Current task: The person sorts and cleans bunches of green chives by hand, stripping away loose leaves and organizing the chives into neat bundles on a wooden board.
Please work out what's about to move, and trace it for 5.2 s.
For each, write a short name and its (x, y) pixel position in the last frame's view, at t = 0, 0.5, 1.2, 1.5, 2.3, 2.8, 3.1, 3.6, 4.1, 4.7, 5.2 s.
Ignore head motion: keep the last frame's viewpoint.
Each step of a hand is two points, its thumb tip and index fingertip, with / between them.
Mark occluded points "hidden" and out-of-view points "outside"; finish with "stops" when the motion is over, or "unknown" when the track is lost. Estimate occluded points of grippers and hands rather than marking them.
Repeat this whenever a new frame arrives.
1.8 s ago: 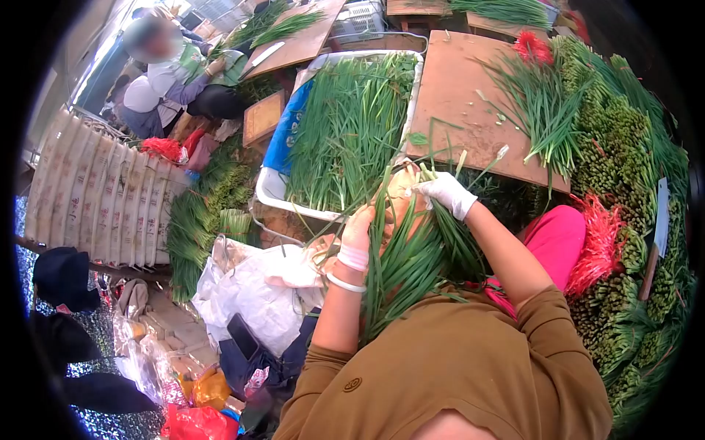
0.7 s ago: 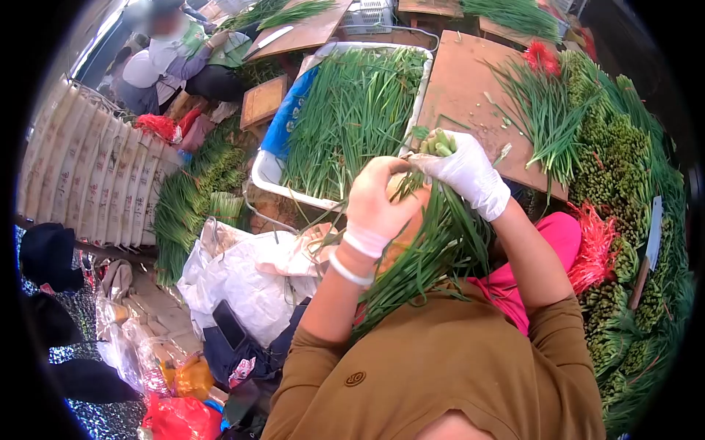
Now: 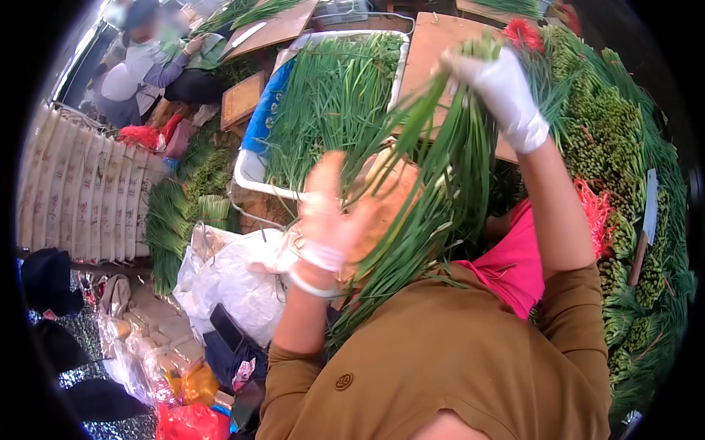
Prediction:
thick bunch of long green chives: (443, 170) (626, 30) hidden hidden hidden hidden hidden hidden hidden hidden hidden
small handful of loose chives: hidden (445, 200) (435, 204) (394, 206) (381, 216) (409, 213) (399, 216) (422, 220) (417, 234) (428, 221) (527, 154)
left hand: (369, 203)/(337, 156) (432, 251)/(439, 209) (426, 244)/(416, 199) (397, 238)/(392, 212) (381, 255)/(383, 239) (405, 248)/(407, 232) (402, 241)/(402, 225) (420, 248)/(424, 227) (403, 228)/(404, 222) (418, 237)/(421, 228) (377, 229)/(385, 222)
right hand: (445, 57)/(443, 65) (560, 3)/outside (441, 190)/(433, 188) (426, 178)/(415, 178) (416, 165)/(411, 170) (438, 185)/(435, 187) (509, 153)/(507, 163) (446, 173)/(435, 176) (522, 138)/(506, 143) (432, 182)/(432, 190) (613, 84)/(596, 87)

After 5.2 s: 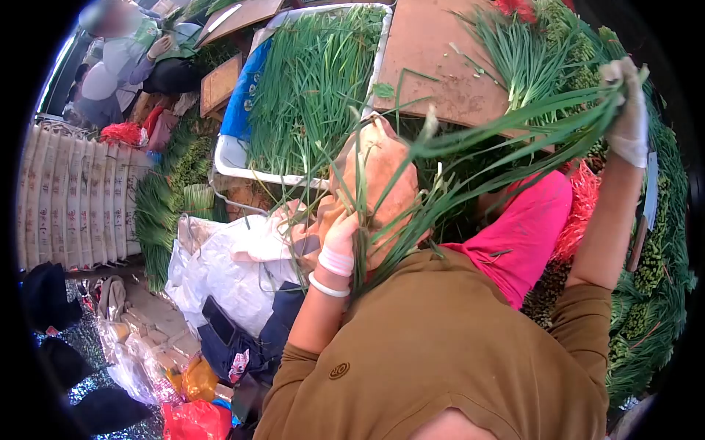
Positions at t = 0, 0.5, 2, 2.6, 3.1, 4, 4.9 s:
small handful of loose chives: (523, 130) (595, 85) hidden hidden hidden hidden hidden
orange striped cloth: (372, 192) (372, 192) (372, 192) (354, 203) (360, 205) (392, 202) (382, 236)
left hand: (359, 214)/(368, 205) (345, 211)/(345, 202) (312, 211)/(308, 200) (333, 231)/(316, 197) (312, 211)/(299, 197) (344, 225)/(338, 215) (314, 296)/(315, 278)

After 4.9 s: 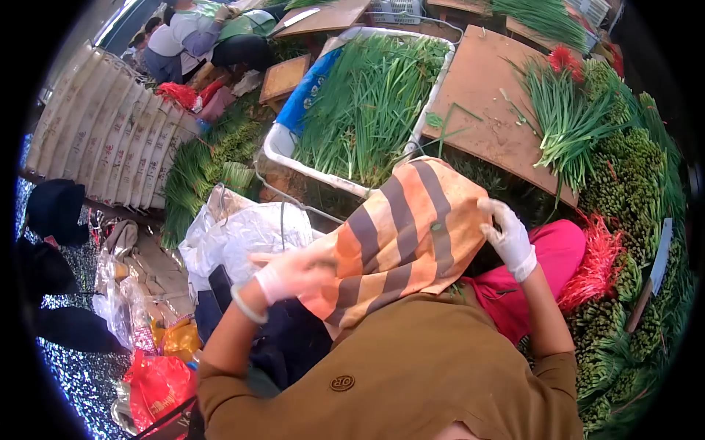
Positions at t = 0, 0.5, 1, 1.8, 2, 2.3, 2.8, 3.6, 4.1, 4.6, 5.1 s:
orange striped cloth: (405, 240) (427, 212) (422, 233) (428, 234) (412, 224) (408, 218) stops
left hand: (330, 278)/(334, 264) (390, 185)/(390, 164) (400, 204)/(399, 201) (402, 255)/(398, 254) (372, 193)/(370, 191) (381, 170)/(364, 167) (391, 160)/(379, 164) (347, 157)/(338, 152) (366, 168)/(345, 141) (370, 149)/(338, 139) (361, 172)/(350, 138)
right hand: (483, 225)/(486, 204) (511, 192)/(518, 170) (456, 227)/(445, 226) (452, 238)/(439, 237) (444, 234)/(429, 235) (442, 235)/(430, 237) (440, 232)/(431, 236) (438, 235)/(430, 240) stops

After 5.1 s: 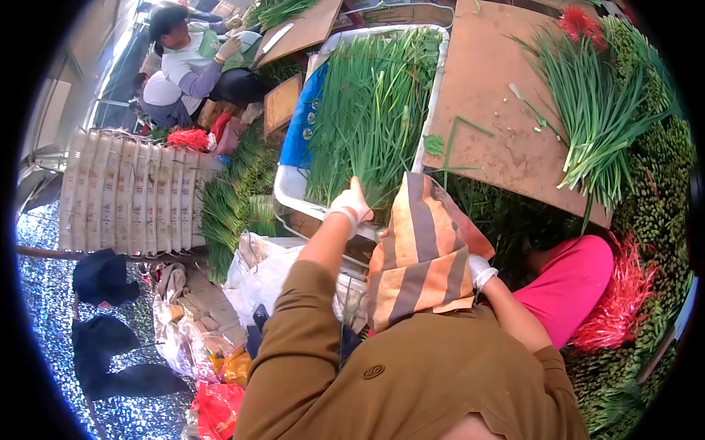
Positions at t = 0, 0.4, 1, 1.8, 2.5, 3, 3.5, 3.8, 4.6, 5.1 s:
large bunch of untrimmed chives: (363, 165) (324, 242) (332, 278) (343, 269) (340, 281) (341, 271) (338, 272) (337, 271) (337, 273) (307, 280)
fanned pile of cleaned chives: (593, 121) (593, 121) (593, 121) (593, 121) (589, 106) (592, 107) (592, 107) (592, 107) (596, 107) (602, 120)
left hand: (366, 215)/(350, 178) (323, 301)/(330, 290) (334, 332)/(347, 311) (343, 345)/(338, 313) (341, 344)/(342, 322) (339, 341)/(342, 321) (338, 339)/(342, 320) (337, 338)/(343, 320) (335, 341)/(342, 318) (306, 339)/(328, 325)
right hand: (455, 265)/(457, 266) (456, 262)/(455, 266) (392, 195)/(393, 191) (363, 146)/(362, 144) (575, 133)/(587, 141) (516, 180)/(519, 172) (491, 141)/(491, 134) (440, 111)/(448, 112) (559, 164)/(564, 164) (546, 217)/(549, 201)

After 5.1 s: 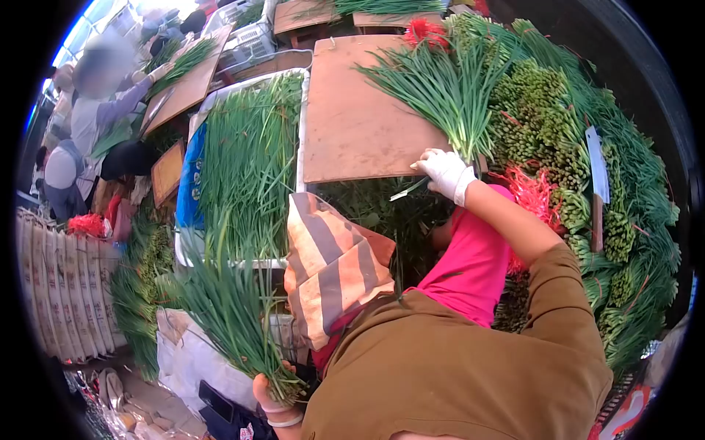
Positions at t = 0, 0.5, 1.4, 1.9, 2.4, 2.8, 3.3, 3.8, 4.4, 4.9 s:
large bunch of untrimmed chives: (233, 313) (202, 248) (376, 129) (376, 129) (376, 129) (376, 129) (355, 141) (340, 150) (330, 106) (353, 63)
fanned pile of cleaned chives: (446, 93) (446, 93) (446, 93) (458, 85) (458, 90) (446, 92) stops
left hand: (257, 377)/(272, 357) (229, 344)/(247, 311) (453, 140)/(462, 111) (468, 153)/(482, 136) (465, 153)/(478, 138) (313, 128)/(310, 114) (351, 145)/(315, 131) (286, 140)/(292, 147) (332, 103)/(321, 88) (359, 57)/(352, 40)
right hand: (424, 179)/(421, 167) (443, 183)/(440, 180) (482, 125)/(483, 130) (500, 96)/(496, 93) (526, 92)/(527, 96) (490, 238)/(468, 210) (363, 157)/(370, 143) (362, 111)/(374, 115) (335, 109)/(333, 93) (354, 66)/(355, 46)

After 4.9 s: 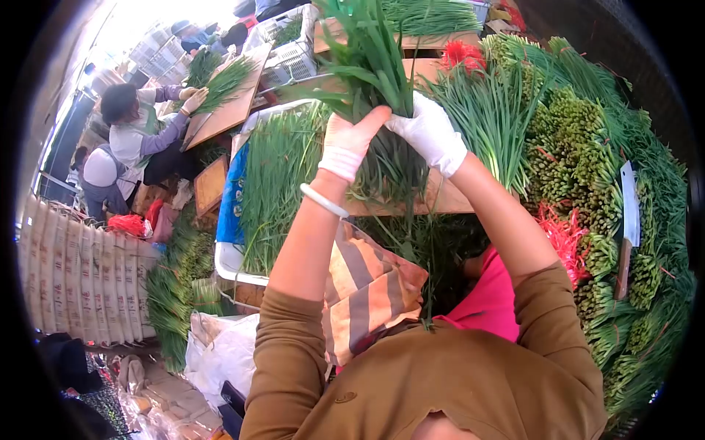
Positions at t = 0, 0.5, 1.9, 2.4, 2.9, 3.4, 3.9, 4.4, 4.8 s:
large bunch of untrimmed chives: (382, 110) (384, 97) (404, 84) (406, 82) (413, 87) (395, 104) (369, 105) (328, 282) (291, 289)
left hand: (386, 109)/(378, 89) (395, 94)/(386, 83) (254, 324)/(252, 315) (261, 324)/(257, 315) (367, 220)/(343, 180) (363, 128)/(362, 112) (361, 121)/(354, 96) (240, 260)/(251, 246) (232, 298)/(238, 289)
right hand: (381, 117)/(383, 93) (370, 119)/(366, 87) (386, 43)/(387, 37) (383, 46)/(383, 44) (387, 44)/(390, 44) (367, 79)/(369, 69) (322, 104)/(341, 84) (339, 248)/(322, 266) (450, 221)/(443, 231)

